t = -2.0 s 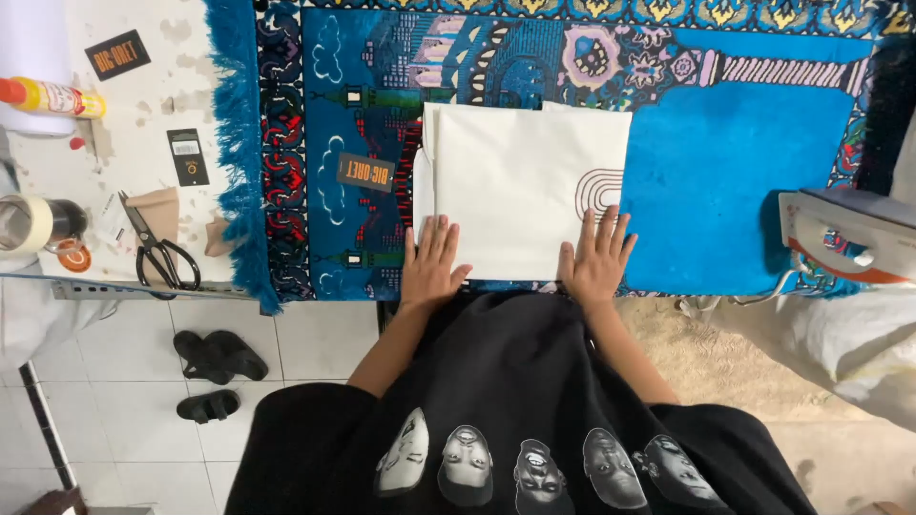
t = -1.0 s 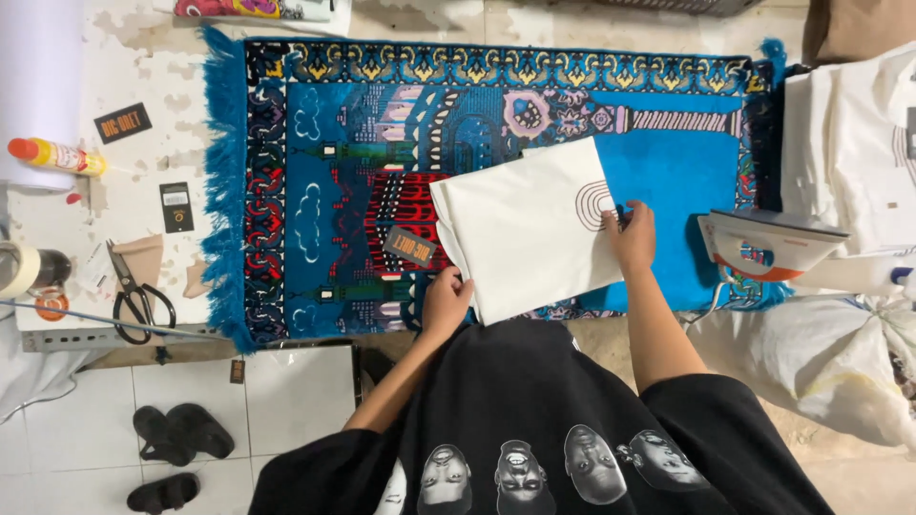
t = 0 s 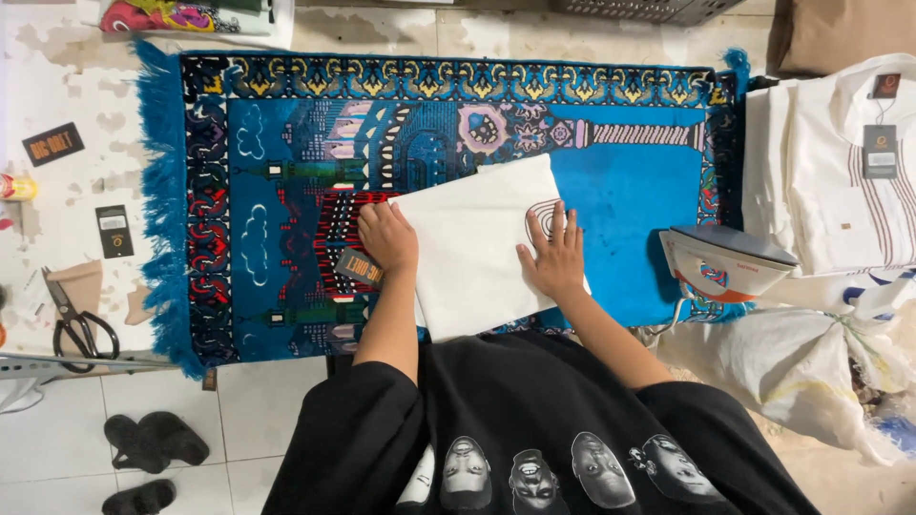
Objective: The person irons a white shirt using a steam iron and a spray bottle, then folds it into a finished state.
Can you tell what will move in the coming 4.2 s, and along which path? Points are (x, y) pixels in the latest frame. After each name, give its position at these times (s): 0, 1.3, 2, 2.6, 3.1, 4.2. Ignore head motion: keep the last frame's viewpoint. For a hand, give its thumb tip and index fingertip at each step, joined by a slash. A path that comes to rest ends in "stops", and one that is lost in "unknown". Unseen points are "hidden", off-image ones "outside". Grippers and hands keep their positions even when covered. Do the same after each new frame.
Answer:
black-handled scissors: (76, 323) (76, 323) (76, 323) (76, 323) (76, 323) (453, 307)
left hand: (394, 203)/(388, 214) (448, 242)/(418, 209) (443, 241)/(409, 209) (223, 325)/(227, 330) (102, 374)/(70, 378) (439, 354)/(438, 307)
right hand: (518, 246)/(528, 213) (528, 231)/(530, 224) (562, 264)/(588, 238) (569, 336)/(580, 314) (562, 332)/(585, 316) (463, 328)/(487, 279)

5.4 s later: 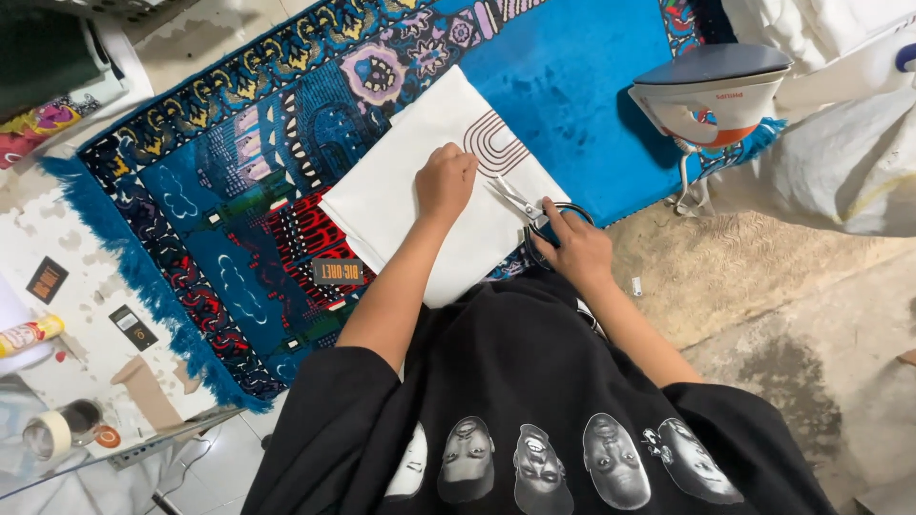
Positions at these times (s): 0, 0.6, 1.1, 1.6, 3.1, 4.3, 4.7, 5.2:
black-handled scissors: (535, 219) (548, 227) (519, 212) (513, 205) (556, 227) (185, 353) stops
white spray bottle with blue nozzle: (863, 72) (863, 72) (863, 72) (863, 72) (863, 72) (863, 72) (863, 72) (903, 46)
left hand: (474, 165)/(471, 166) (475, 165)/(472, 171) (470, 167)/(468, 172) (471, 168)/(470, 172) (419, 303)/(418, 297) (239, 316)/(191, 340) (444, 279)/(400, 259) (425, 312)/(406, 297)
right hand: (533, 235)/(543, 202) (546, 246)/(559, 215) (523, 227)/(529, 199) (522, 218)/(524, 194) (550, 257)/(554, 226) (568, 273)/(569, 266) (750, 183)/(762, 164) (913, 14)/outside

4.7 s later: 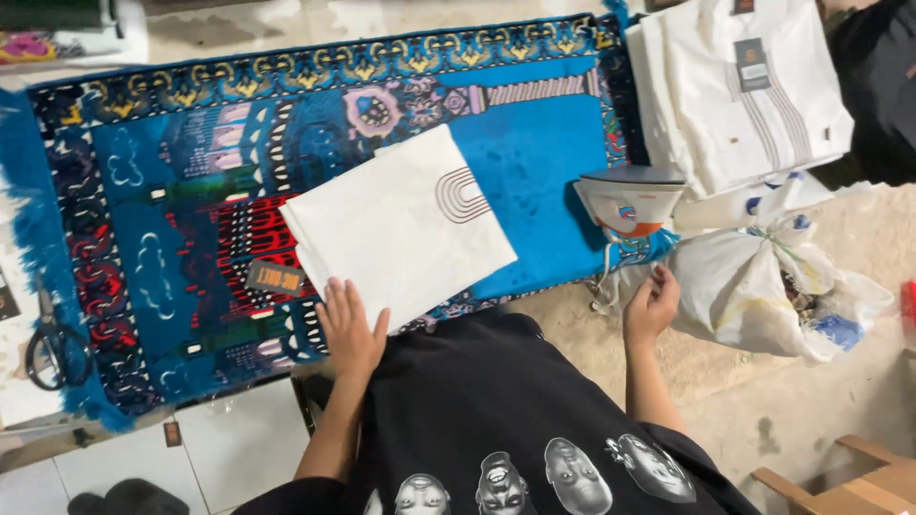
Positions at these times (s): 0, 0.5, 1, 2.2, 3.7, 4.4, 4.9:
white spray bottle with blue nozzle: (733, 209) (749, 204) (639, 327) (396, 342) (497, 360) (644, 308) (730, 205)
left hand: (388, 311)/(349, 282) (363, 338)/(346, 320) (352, 320)/(348, 328) (253, 374)/(233, 343) (260, 370)/(239, 339) (296, 328)/(278, 319) (374, 329)/(360, 330)
right hand: (651, 278)/(660, 265) (752, 186)/(788, 195) (615, 328)/(618, 300) (392, 337)/(390, 323) (480, 347)/(489, 341) (655, 287)/(677, 298) (744, 182)/(788, 205)

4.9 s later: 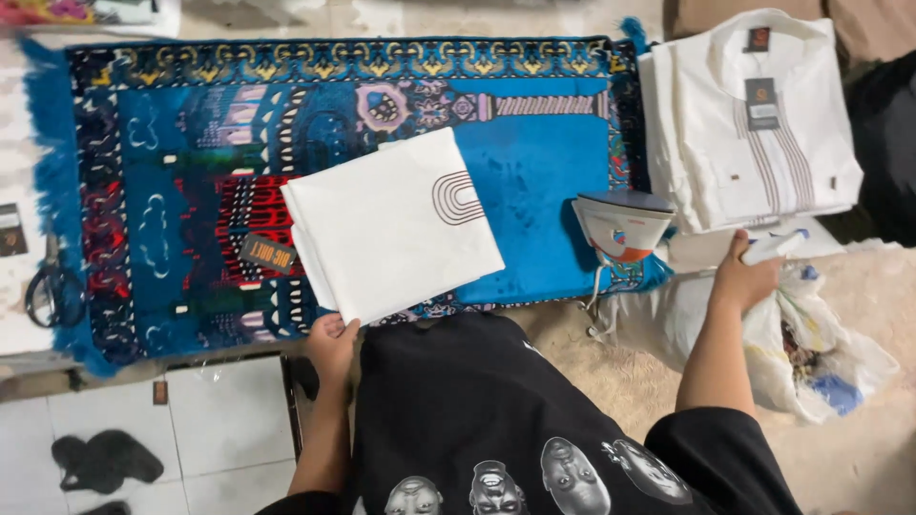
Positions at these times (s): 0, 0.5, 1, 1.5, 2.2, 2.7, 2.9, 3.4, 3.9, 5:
white and orange steam iron: (623, 229) (623, 229) (620, 216) (348, 275) (351, 298) (308, 253) (348, 304) (292, 207) (361, 292) (318, 233)
left hand: (354, 319)/(342, 318) (347, 323)/(350, 321) (357, 326)/(356, 323) (352, 329)/(356, 325) (304, 342)/(313, 346) (281, 318)/(300, 327) (281, 317)/(301, 326) (281, 322)/(294, 329) (270, 310)/(290, 331) (266, 303)/(288, 333)
right hand: (745, 227)/(788, 257) (731, 262)/(780, 281) (606, 238)/(627, 229) (345, 285)/(358, 253) (359, 319)/(377, 297) (304, 260)/(328, 249) (353, 324)/(373, 310) (282, 199)/(309, 195) (364, 310)/(387, 301) (320, 237)/(339, 229)

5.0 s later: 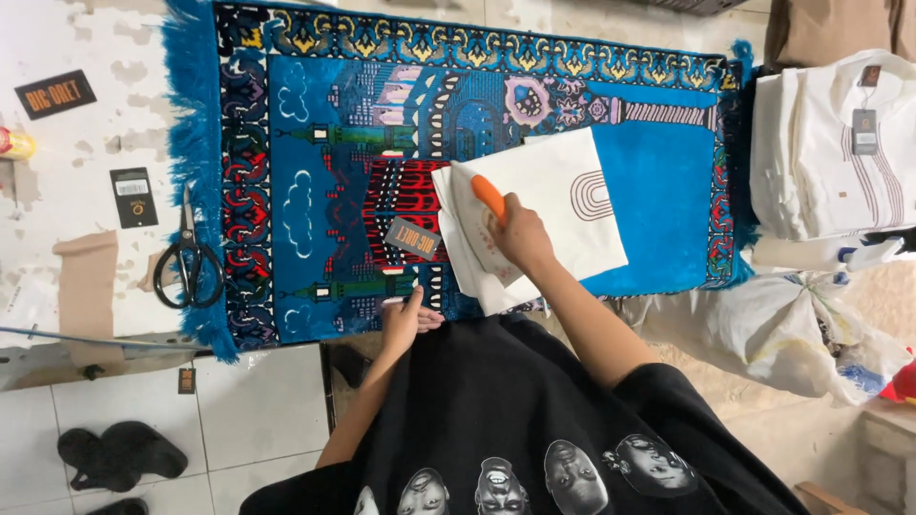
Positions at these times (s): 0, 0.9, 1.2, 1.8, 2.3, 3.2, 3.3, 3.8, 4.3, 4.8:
white and orange steam iron: (484, 217) (491, 248) (604, 248) (552, 241) (558, 181) (611, 244) (607, 247) (498, 235) (539, 190) (570, 181)
right hand: (490, 222)/(503, 214) (496, 265)/(505, 250) (601, 262)/(610, 267) (557, 258)/(571, 245) (561, 184)/(566, 171) (609, 257)/(620, 253) (606, 262)/(613, 255) (497, 250)/(510, 234) (536, 202)/(549, 186) (574, 188)/(581, 178)

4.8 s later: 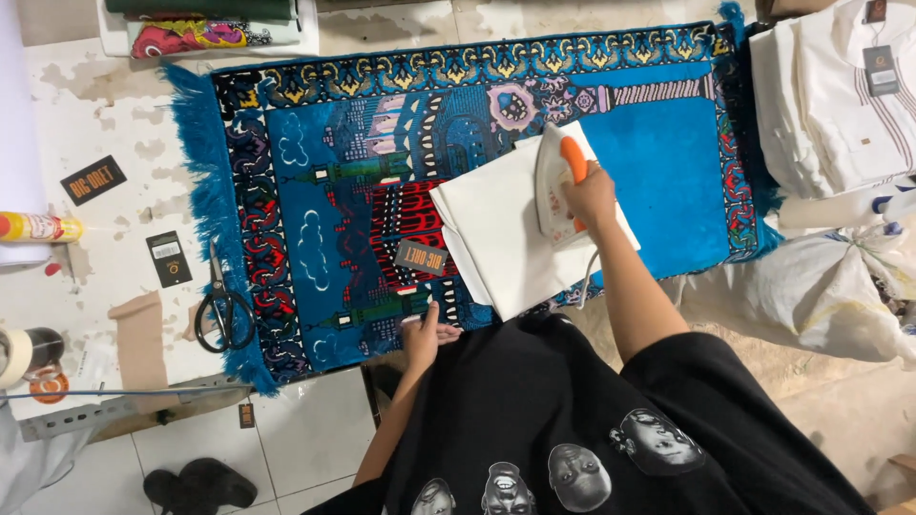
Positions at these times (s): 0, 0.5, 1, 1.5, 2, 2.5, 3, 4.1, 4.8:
folded white shirt with maroon stripes: (532, 220) (532, 220) (532, 220) (551, 219) (548, 217) (537, 219) (544, 216) (515, 204) (522, 202)
white and orange steam iron: (560, 180) (500, 272) (659, 237) (727, 131) (714, 158) (706, 157) stops
left hand: (437, 302)/(456, 330) (440, 301)/(460, 326) (494, 286)/(464, 285) (532, 260)/(500, 262) (524, 259)/(494, 254) (508, 262)/(479, 251) (506, 261)/(470, 247) (465, 273)/(436, 269) (537, 283)/(520, 252)
right hand: (567, 185)/(574, 174) (521, 297)/(523, 282) (660, 253)/(672, 249) (712, 155)/(731, 136) (681, 183)/(731, 162) (604, 282)/(624, 224) (623, 242)/(602, 232) (599, 239)/(616, 227) (609, 302)/(618, 296)

